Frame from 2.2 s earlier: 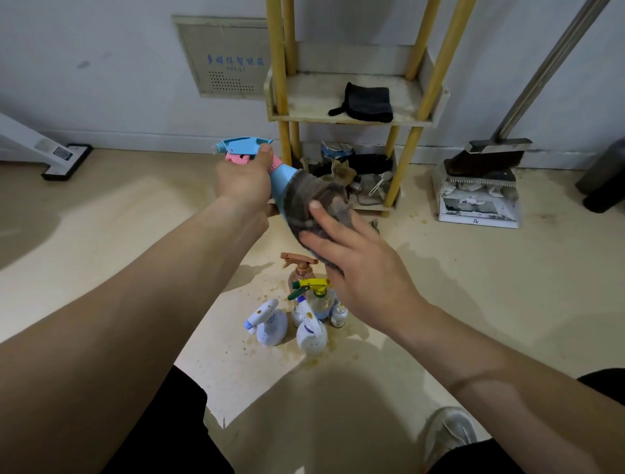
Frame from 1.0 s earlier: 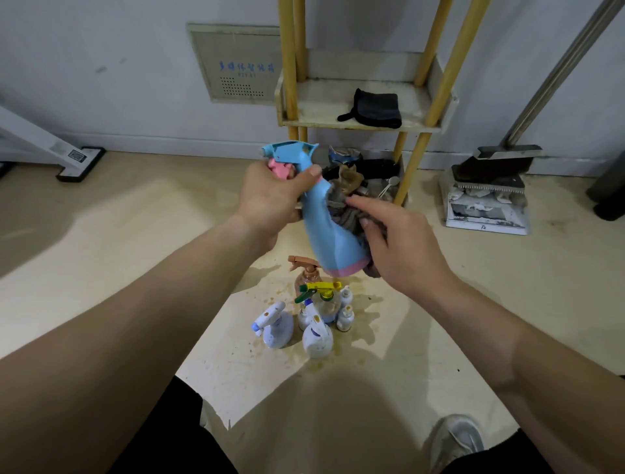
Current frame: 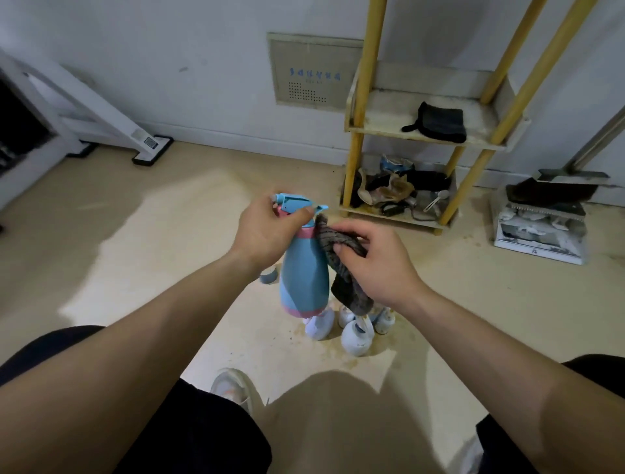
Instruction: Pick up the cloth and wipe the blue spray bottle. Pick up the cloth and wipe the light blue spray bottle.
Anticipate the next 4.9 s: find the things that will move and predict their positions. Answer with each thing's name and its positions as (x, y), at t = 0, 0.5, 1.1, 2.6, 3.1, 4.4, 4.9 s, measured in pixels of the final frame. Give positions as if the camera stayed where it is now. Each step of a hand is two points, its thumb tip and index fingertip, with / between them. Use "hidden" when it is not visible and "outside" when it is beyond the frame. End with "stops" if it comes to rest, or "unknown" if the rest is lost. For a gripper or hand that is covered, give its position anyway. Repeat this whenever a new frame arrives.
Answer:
blue spray bottle with pink trigger: (305, 267) (230, 295) (242, 283) (273, 286) stops
light blue spray bottle with white head: (319, 324) (319, 324) (319, 324) (320, 320) (317, 300) (388, 267) (391, 270)
gray striped cloth: (346, 266) (296, 300) (294, 289) (418, 317) (426, 297) (445, 242) (439, 220)
left hand: (318, 208)/(306, 206) (241, 270)/(237, 267) (245, 279)/(241, 277) (310, 310)/(303, 305) (317, 283)/(313, 274) (409, 208)/(408, 203) (410, 209)/(408, 203)
right hand: (338, 244)/(325, 225) (289, 284)/(272, 275) (285, 273)/(273, 264) (406, 288)/(395, 279) (412, 261)/(400, 247) (450, 199)/(432, 188) (424, 212)/(421, 181)

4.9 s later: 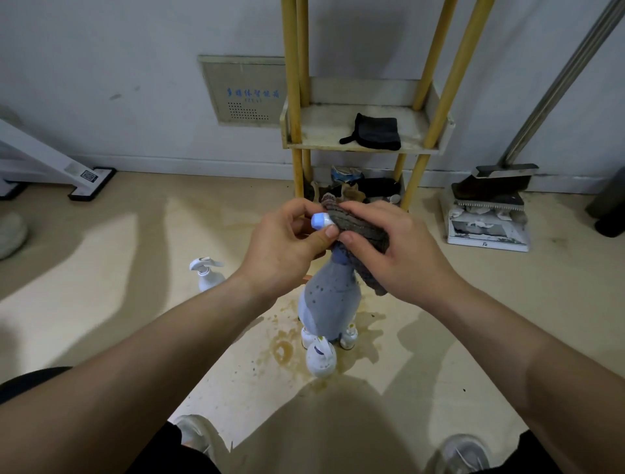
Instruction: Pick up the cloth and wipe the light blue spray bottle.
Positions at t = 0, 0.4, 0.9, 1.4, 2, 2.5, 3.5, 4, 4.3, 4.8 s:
light blue spray bottle with white head: (331, 290) (336, 280) (333, 287) (316, 275) (330, 281) (326, 272) (340, 266) (344, 277) (332, 272) (314, 257)
gray striped cloth: (361, 237) (377, 249) (365, 236) (373, 268) (367, 267) (359, 265) (366, 228) (376, 214) (358, 236) (327, 236)
left hand: (332, 229)/(330, 223) (315, 212)/(313, 207) (332, 221)/(331, 216) (322, 222)/(328, 216) (320, 223)/(323, 216) (341, 238)/(318, 208) (325, 199)/(332, 189) (337, 213)/(352, 196) (320, 201)/(332, 191) (291, 189)/(309, 191)
right hand: (344, 232)/(339, 199) (366, 218)/(361, 198) (358, 217)/(345, 197) (356, 233)/(355, 239) (346, 227)/(364, 240) (337, 223)/(346, 234) (343, 210)/(357, 210) (358, 189)/(367, 189) (335, 216)/(341, 214) (327, 249)/(321, 218)

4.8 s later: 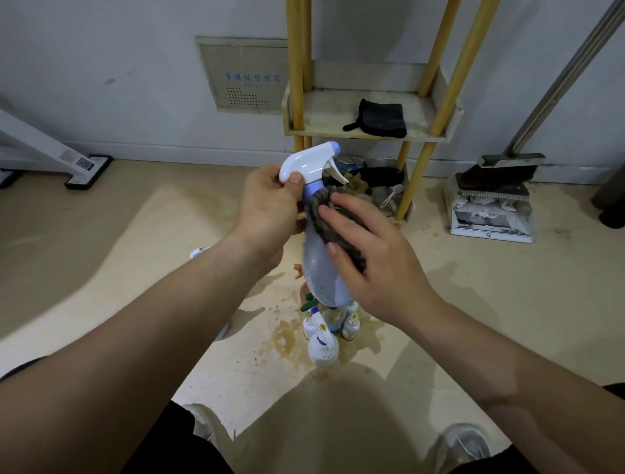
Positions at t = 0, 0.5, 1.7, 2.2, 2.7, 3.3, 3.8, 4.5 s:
light blue spray bottle with white head: (321, 246) (328, 247) (312, 226) (318, 241) (350, 267) (365, 264) (348, 277) (341, 265)
gray striped cloth: (334, 225) (358, 234) (335, 259) (363, 280) (373, 222) (398, 237) (387, 253) (389, 247)
left hand: (296, 176)/(315, 178) (300, 176)/(309, 174) (274, 167)/(285, 159) (284, 178)/(292, 169) (337, 199)/(334, 190) (344, 213)/(344, 196) (342, 198)/(330, 188) (321, 179)/(328, 183)
right hand: (334, 238)/(328, 207) (351, 231)/(348, 200) (341, 277)/(323, 260) (355, 247)/(351, 235) (357, 220)/(354, 197) (361, 214)/(359, 193) (355, 228)/(347, 206) (378, 215)/(378, 196)

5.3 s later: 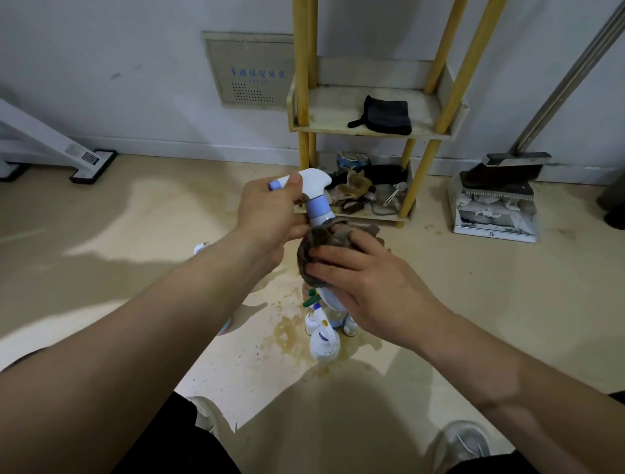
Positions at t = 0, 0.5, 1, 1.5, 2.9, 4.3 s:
light blue spray bottle with white head: (330, 249) (337, 261) (321, 238) (331, 241) (357, 269) (329, 237)
gray striped cloth: (327, 246) (338, 246) (344, 278) (371, 277) (376, 245) (368, 242)
left hand: (296, 177)/(316, 181) (307, 179)/(318, 180) (286, 168)/(293, 172) (290, 165)/(296, 169) (347, 191)/(353, 191) (334, 187)/(322, 166)
right hand: (337, 278)/(312, 266) (342, 260)/(333, 236) (352, 298)/(342, 280) (374, 245)/(364, 250) (337, 247)/(347, 234) (365, 224)/(358, 198)

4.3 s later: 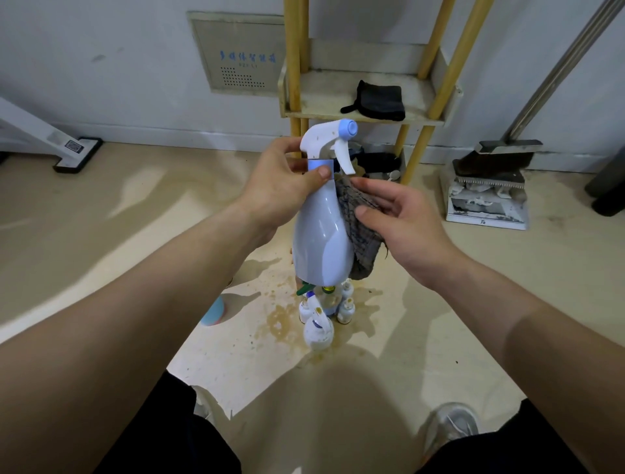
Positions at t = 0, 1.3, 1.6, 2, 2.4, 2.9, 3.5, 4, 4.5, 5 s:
light blue spray bottle with white head: (322, 223) (332, 232) (320, 223) (345, 257) (352, 255) (368, 267) (367, 260) (371, 255) (353, 251) (354, 247)
gray striped cloth: (361, 228) (375, 243) (353, 237) (353, 220) (354, 206) (393, 200) (400, 205) (395, 207) (392, 218) (383, 213)
left hand: (326, 171)/(314, 150) (321, 177)/(313, 175) (309, 168)/(295, 172) (334, 179)/(331, 184) (329, 172)/(344, 187) (360, 196)/(369, 205) (356, 189)/(363, 191) (356, 194)/(371, 186) (353, 205)/(373, 164) (354, 200)/(374, 171)
right hand: (358, 209)/(351, 182) (370, 220)/(356, 197) (360, 257)/(348, 236) (354, 233)/(346, 214) (353, 225)/(344, 217) (385, 193)/(388, 175) (395, 190)/(391, 176) (385, 195)/(384, 173) (389, 190)/(395, 176) (372, 202)/(369, 184)

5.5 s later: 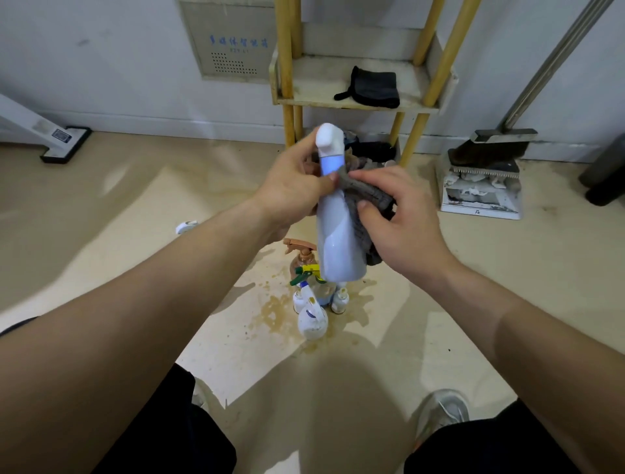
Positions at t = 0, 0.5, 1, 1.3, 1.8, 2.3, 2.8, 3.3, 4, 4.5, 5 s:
light blue spray bottle with white head: (338, 220) (303, 191) (325, 213) (326, 206) (328, 222) (333, 231) (360, 214) (371, 196) (343, 188) (345, 190) (347, 200)
gray striped cloth: (367, 203) (351, 247) (350, 212) (363, 245) (363, 229) (365, 260) (387, 248) (388, 242) (377, 176) (376, 187) (387, 213)
left hand: (337, 176)/(338, 140) (285, 152)/(271, 112) (318, 170)/(310, 127) (315, 168)/(312, 124) (336, 191)/(334, 163) (348, 195)/(339, 160) (333, 212)/(334, 209) (355, 224)/(334, 211) (347, 204)/(318, 169) (348, 205)/(323, 165) (356, 200)/(325, 155)
right hand: (363, 200)/(349, 171) (357, 251)/(336, 236) (347, 212)/(339, 186) (361, 218)/(350, 202) (354, 207)/(351, 194) (332, 214)/(339, 193) (366, 184)/(365, 179) (393, 163)/(382, 179) (386, 200)/(374, 160) (384, 186)/(366, 154) (389, 182)/(372, 162)

